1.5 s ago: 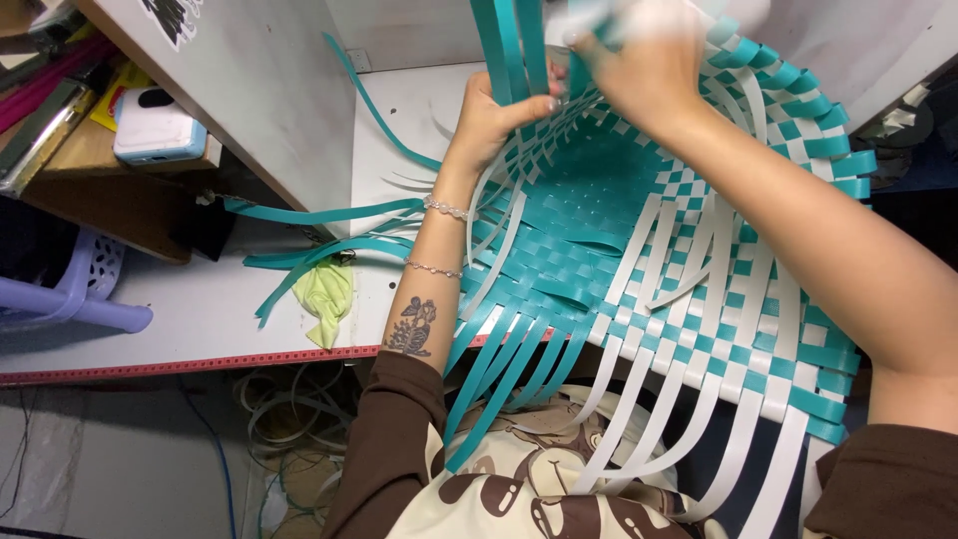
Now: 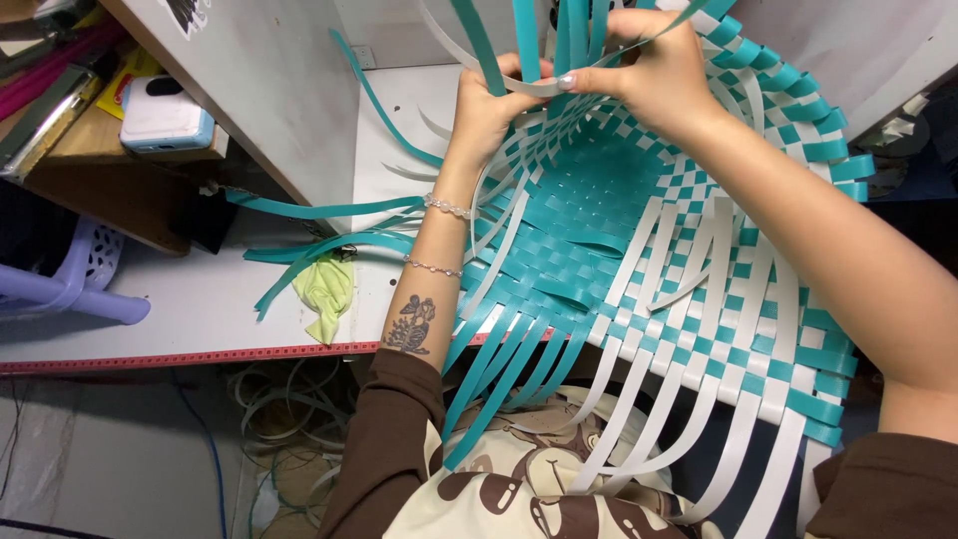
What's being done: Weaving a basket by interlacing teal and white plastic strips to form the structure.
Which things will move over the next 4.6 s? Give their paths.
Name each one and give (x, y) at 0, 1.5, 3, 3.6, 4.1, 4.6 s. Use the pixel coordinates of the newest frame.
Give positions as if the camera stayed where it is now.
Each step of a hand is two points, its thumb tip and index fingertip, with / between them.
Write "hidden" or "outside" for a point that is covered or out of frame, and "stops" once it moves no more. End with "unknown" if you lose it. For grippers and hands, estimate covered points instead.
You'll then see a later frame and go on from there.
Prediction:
teal and white woven basket: (644, 217) (642, 219) (636, 238) stops
left hand: (555, 86)/(554, 76) (497, 84)/(490, 74) (505, 68)/(528, 41) (482, 115)/(495, 108) (479, 141)/(486, 129) (438, 154)/(458, 114)
right hand: (561, 78)/(572, 57) (574, 39)/(599, 38) (542, 140)/(499, 118) (556, 117)/(523, 115) (558, 116)/(514, 108) (545, 135)/(511, 122)

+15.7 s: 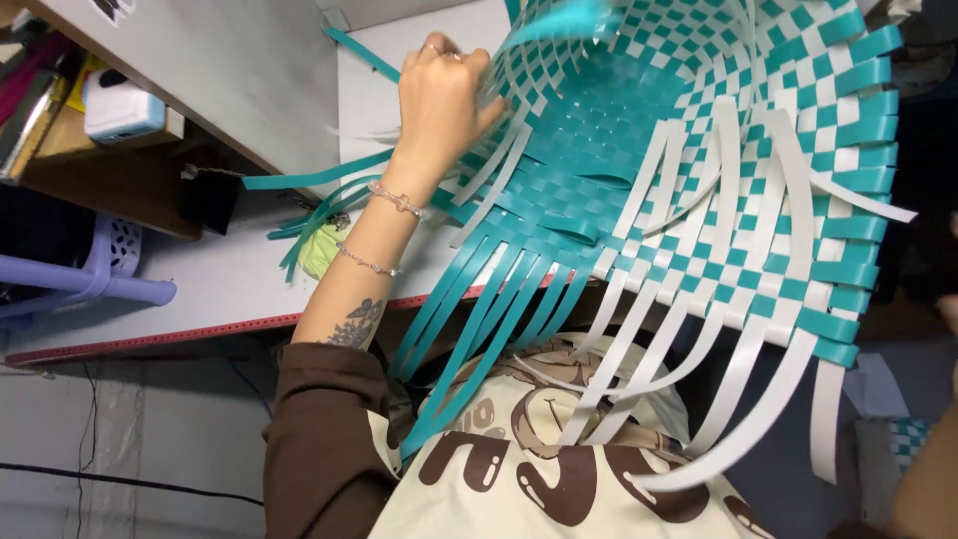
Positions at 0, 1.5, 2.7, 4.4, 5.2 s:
teal and white woven basket: (644, 157) (628, 108) (631, 136) (557, 112) (538, 97)
left hand: (505, 106)/(470, 86) (470, 151)/(477, 134) (515, 211)/(527, 189) (414, 33)/(379, 7) (437, 115)/(431, 114)

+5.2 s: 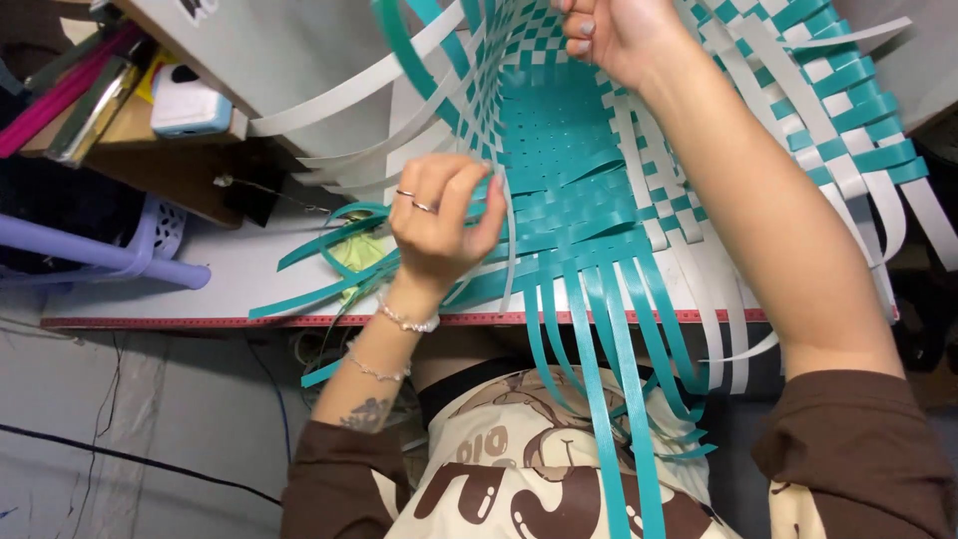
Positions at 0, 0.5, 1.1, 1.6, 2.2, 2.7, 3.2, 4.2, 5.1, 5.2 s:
teal and white woven basket: (606, 142) (606, 113) (600, 87) (606, 89) (612, 109) (626, 107) (630, 97) (583, 105) (574, 114) (576, 116)
left hand: (493, 171)/(486, 170) (469, 111)/(452, 79) (486, 118)/(429, 75) (480, 97)/(468, 137) (506, 60)/(458, 93) (477, 25)/(446, 81) (474, 37)/(463, 31) (424, 64)/(422, 78) (416, 70)/(406, 100) (416, 71)/(412, 89)

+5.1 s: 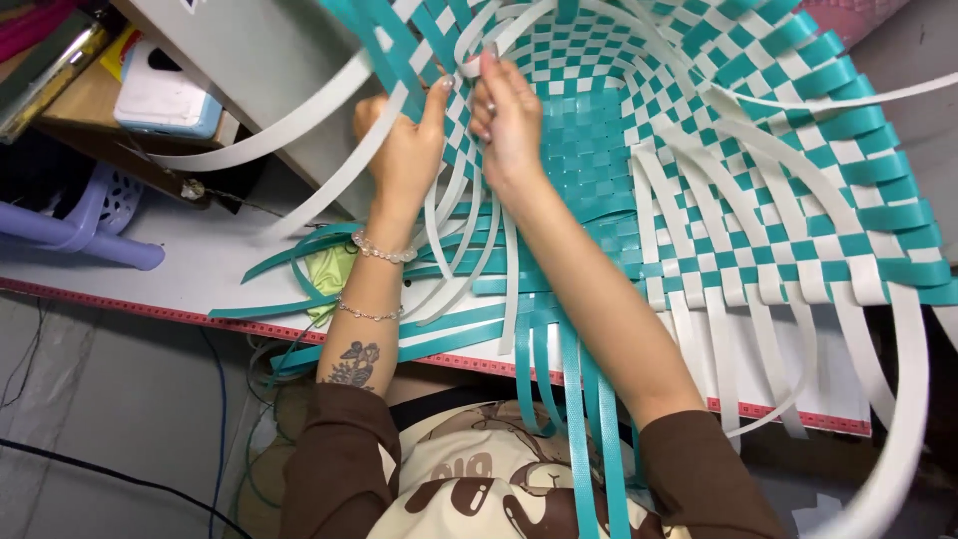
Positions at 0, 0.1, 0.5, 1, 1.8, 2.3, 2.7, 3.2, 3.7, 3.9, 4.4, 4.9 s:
teal and white woven basket: (614, 165) (616, 166) (616, 171) (619, 172) (645, 192) (629, 184) (622, 183) (616, 182) (616, 180) (616, 185) (610, 184) (608, 189)
left hand: (444, 83)/(425, 113) (444, 84)/(434, 102) (429, 88)/(411, 108) (448, 89)/(441, 92) (435, 136)/(389, 160) (448, 93)/(449, 85) (451, 93)/(449, 60) (448, 91)/(461, 95) (450, 91)/(462, 80) (448, 94)/(460, 89) (451, 97)/(467, 83) (451, 94)/(459, 70)
right hand: (486, 58)/(476, 71) (530, 38)/(515, 22) (469, 75)/(471, 111) (527, 57)/(512, 71) (385, 177)/(336, 167) (575, 16)/(552, 6) (500, 228)/(472, 198) (613, 54)/(618, 58) (569, 88)/(572, 73) (510, 86)/(507, 79) (557, 50)/(554, 46) (548, 55)/(522, 49)

